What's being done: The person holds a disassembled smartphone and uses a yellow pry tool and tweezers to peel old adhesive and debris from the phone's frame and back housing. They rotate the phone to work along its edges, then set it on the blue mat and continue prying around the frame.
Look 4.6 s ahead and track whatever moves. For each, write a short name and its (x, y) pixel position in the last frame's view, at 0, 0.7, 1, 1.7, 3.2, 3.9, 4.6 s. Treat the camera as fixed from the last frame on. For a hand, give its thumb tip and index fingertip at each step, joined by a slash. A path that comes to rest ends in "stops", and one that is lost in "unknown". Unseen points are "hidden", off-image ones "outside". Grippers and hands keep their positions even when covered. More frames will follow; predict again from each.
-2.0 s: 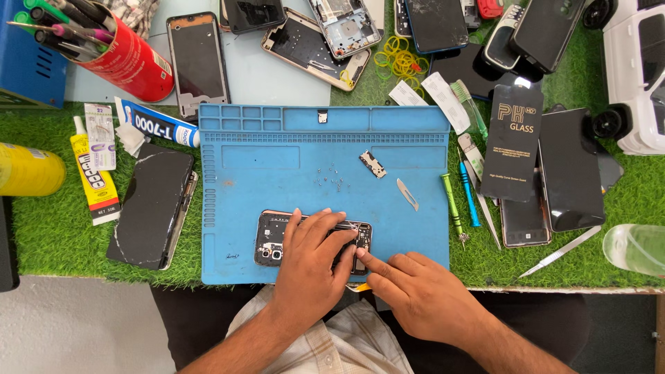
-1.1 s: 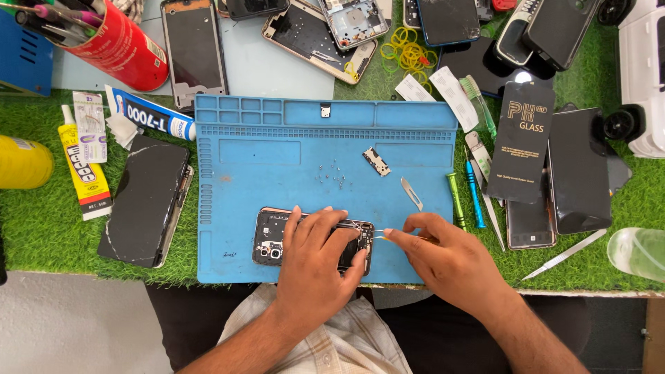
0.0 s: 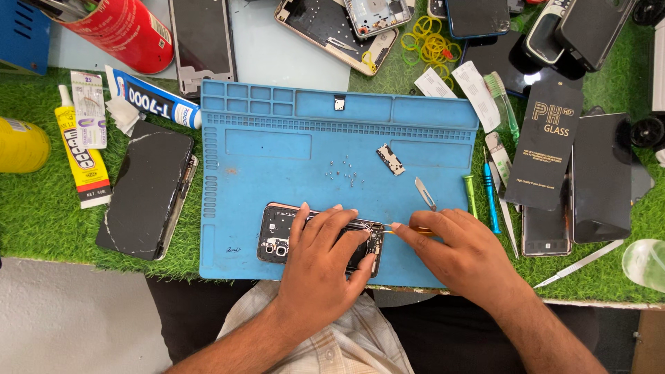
opened black smartphone: (319, 239) (319, 240) (320, 240) (318, 241) (324, 308) (285, 310) (290, 317)
yellow curved-tip tweezers: (420, 230) (417, 231) (418, 231) (447, 230) (422, 321) (380, 354) outside
left hand: (370, 261)/(363, 236) (368, 262)/(363, 237) (369, 262)/(364, 237) (377, 282)/(363, 230) (337, 345)/(365, 304) (293, 357)/(290, 340) outside/(298, 369)
right hand: (415, 244)/(396, 227) (416, 247)/(394, 227) (414, 247)/(393, 227) (437, 240)/(419, 222) (420, 333)/(418, 305) (388, 360)/(374, 339) outside/(379, 368)

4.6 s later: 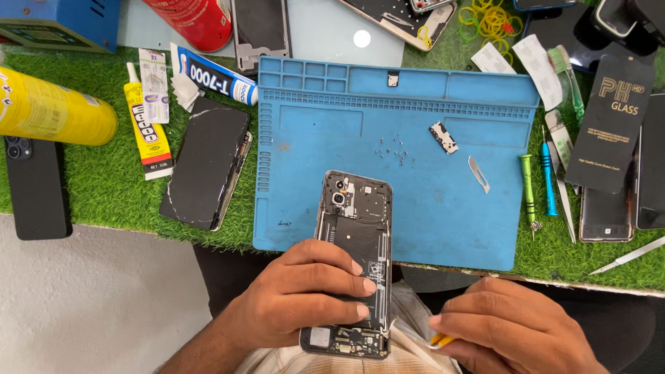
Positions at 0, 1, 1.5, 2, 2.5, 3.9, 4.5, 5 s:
opened black smartphone: (351, 265) (365, 272) (369, 267) (375, 269) (376, 267) (370, 263) (373, 263) (370, 246)
yellow curved-tip tweezers: (443, 340) (423, 369) (424, 358) (423, 356) (423, 356) (430, 367) (428, 355) (559, 321)
left hand: (354, 331)/(361, 311) (375, 343)/(375, 337) (385, 336)/(383, 330) (387, 337)/(388, 330) (385, 332)/(388, 326) (380, 329)/(384, 322) (380, 328)/(385, 320) (378, 316)/(377, 309)
right hand: (443, 350)/(438, 320) outside/(433, 347) outside/(431, 346) outside/(432, 341) outside/(434, 343) (453, 367)/(450, 343) outside/(446, 345) (562, 316)/(539, 274)

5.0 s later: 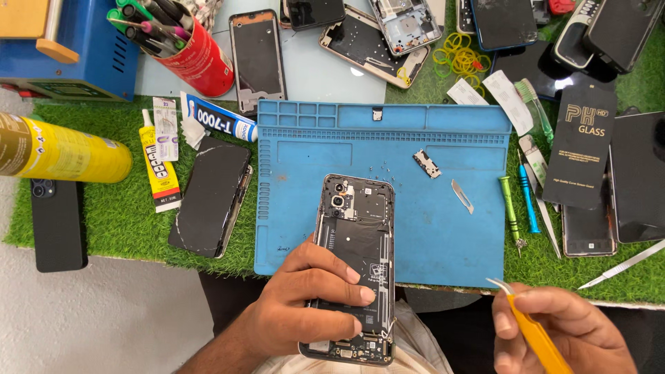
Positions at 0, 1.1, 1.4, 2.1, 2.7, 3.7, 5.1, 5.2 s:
opened black smartphone: (352, 268) (361, 286) (365, 286) (365, 285) (362, 283) (367, 279) (380, 300) (379, 302)
yellow curved-tip tweezers: (534, 335) (547, 370) (523, 364) outside outside outside (434, 339) (437, 338)
left hand: (361, 335)/(358, 327) (367, 363)/(380, 366) (370, 356)/(380, 355) (384, 360)/(385, 361) (385, 355)/(384, 356) (392, 350)/(389, 347) (394, 369)/(396, 363) (396, 372)/(397, 365)
right hand: (537, 330)/(513, 290) (470, 355)/(483, 342) (474, 371)/(483, 344) outside/(472, 345) outside/(466, 350) outside/(456, 344) outside/(420, 355) outside/(426, 362)

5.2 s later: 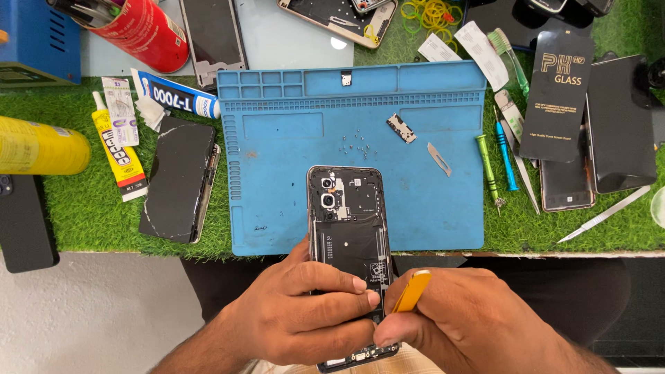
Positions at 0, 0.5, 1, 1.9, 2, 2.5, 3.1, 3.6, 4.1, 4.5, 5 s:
opened black smartphone: (351, 266) (351, 273) (349, 291) (348, 306) (348, 307) (338, 308) (337, 280) (341, 281) (348, 283) (355, 291) (359, 296)
yellow curved-tip tweezers: (409, 296) (406, 299) (413, 345) (413, 366) (413, 363) (406, 328) (463, 366) (438, 366) outside (403, 324) (396, 324)
left hand: (371, 332)/(370, 326) (375, 340)/(370, 340) (351, 351)/(358, 349) (350, 347)/(366, 333) (356, 353)/(369, 340) (335, 352)/(343, 328) (372, 331)/(367, 350) (371, 323)/(369, 349) (377, 336)/(372, 355) (383, 341)/(374, 362) (384, 348)/(377, 369)
right hand: (386, 339)/(400, 320) (392, 338)/(382, 321) (397, 369)/(406, 353) outside/(411, 373) outside/(408, 369) outside/(400, 372) outside/(420, 351) outside/(405, 354) outside/(404, 354) (393, 364)/(404, 354) (391, 359)/(388, 360)

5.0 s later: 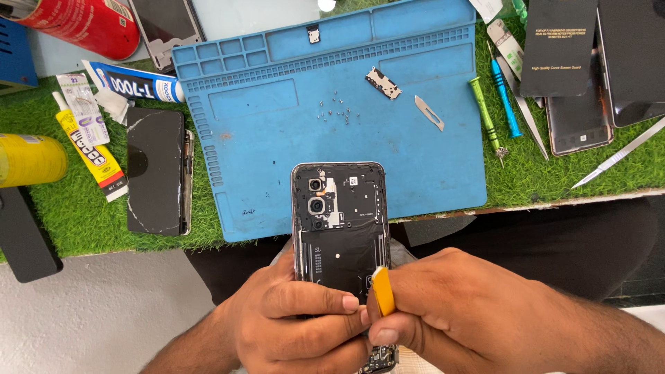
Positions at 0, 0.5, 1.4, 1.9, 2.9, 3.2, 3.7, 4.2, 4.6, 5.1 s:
opened black smartphone: (344, 269) (346, 269) (330, 238) (343, 201) (310, 182) (307, 184) (302, 182) (305, 179) stops
yellow curved-tip tweezers: (383, 295) (390, 302) (430, 227) (434, 211) (495, 263) (492, 271) (486, 279) (436, 312) (416, 326) (440, 325)
left hand: (375, 320)/(367, 343) (368, 330)/(363, 342) (359, 297)/(364, 304) (262, 217)/(309, 158) (337, 267)/(322, 156) (327, 261)/(321, 155) (312, 257)/(320, 156) (316, 244)/(318, 153) (318, 243)/(316, 154) (329, 256)/(322, 154)
right hand: (376, 334)/(379, 333) (379, 335)/(380, 334) (421, 234)/(404, 215) (394, 220)/(398, 198) (465, 264)/(468, 236) (462, 269)/(463, 240) (455, 279)/(456, 248) (462, 311)/(438, 324) (393, 285)/(367, 249) (405, 297)/(384, 248)

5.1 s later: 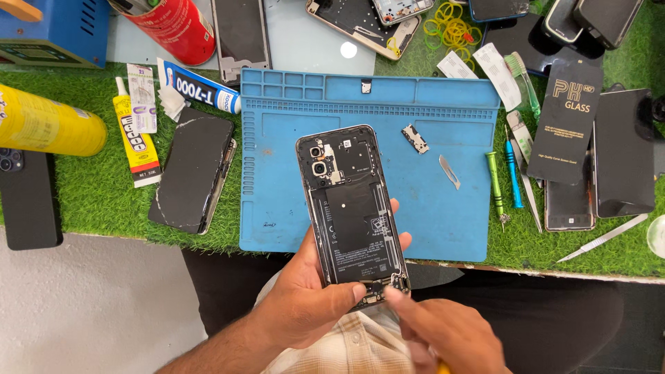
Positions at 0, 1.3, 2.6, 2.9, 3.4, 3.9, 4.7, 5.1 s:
opened black smartphone: (352, 218) (390, 260) (403, 266) (404, 270) (401, 265) (404, 262) (402, 270) (393, 292)
yellow curved-tip tweezers: (443, 368) (527, 328) (461, 323) (451, 320) (443, 311) (446, 303) (439, 324) (411, 318)
left hand: (364, 287)/(363, 196) (369, 324)/(395, 217) (361, 350)/(411, 232) (360, 352)/(410, 232) (360, 340)/(400, 231) (360, 328)/(401, 227) (371, 316)/(411, 234) (371, 326)/(402, 266)
right hand: (412, 337)/(399, 289) (480, 349)/(487, 318) (432, 341)/(427, 334) (435, 340)/(414, 336) (427, 340)/(419, 326) (430, 326)/(423, 316) (405, 342)/(398, 327) (396, 344)/(381, 333)

